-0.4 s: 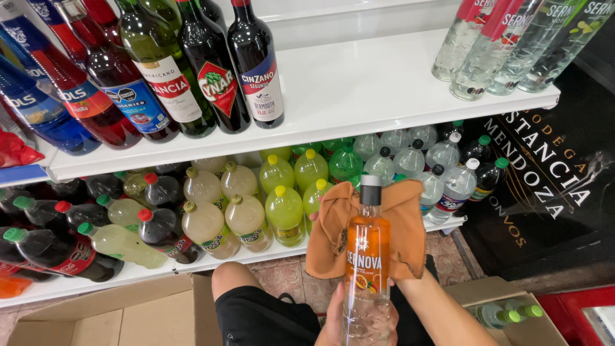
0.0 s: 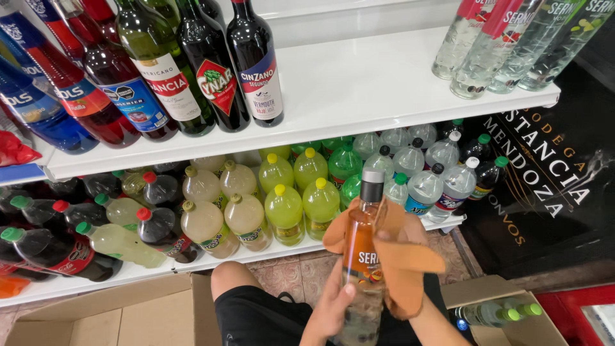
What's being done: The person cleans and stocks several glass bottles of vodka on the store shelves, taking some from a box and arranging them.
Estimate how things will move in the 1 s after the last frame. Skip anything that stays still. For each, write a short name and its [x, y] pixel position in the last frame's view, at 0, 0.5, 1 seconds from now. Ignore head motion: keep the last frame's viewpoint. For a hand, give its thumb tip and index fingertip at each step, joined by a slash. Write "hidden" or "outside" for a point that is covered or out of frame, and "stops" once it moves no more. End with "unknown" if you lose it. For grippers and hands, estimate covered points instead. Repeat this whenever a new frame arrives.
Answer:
Sernova vodka bottle with orange label: [365, 259] [371, 242] [363, 283]
orange cleaning cloth: [399, 258] [370, 289] [350, 325]
left hand: [353, 285]/[360, 256] [349, 295]/[349, 245] [336, 237]/[360, 217]
right hand: [377, 242]/[353, 219] [362, 288]/[370, 249] [402, 312]/[358, 308]

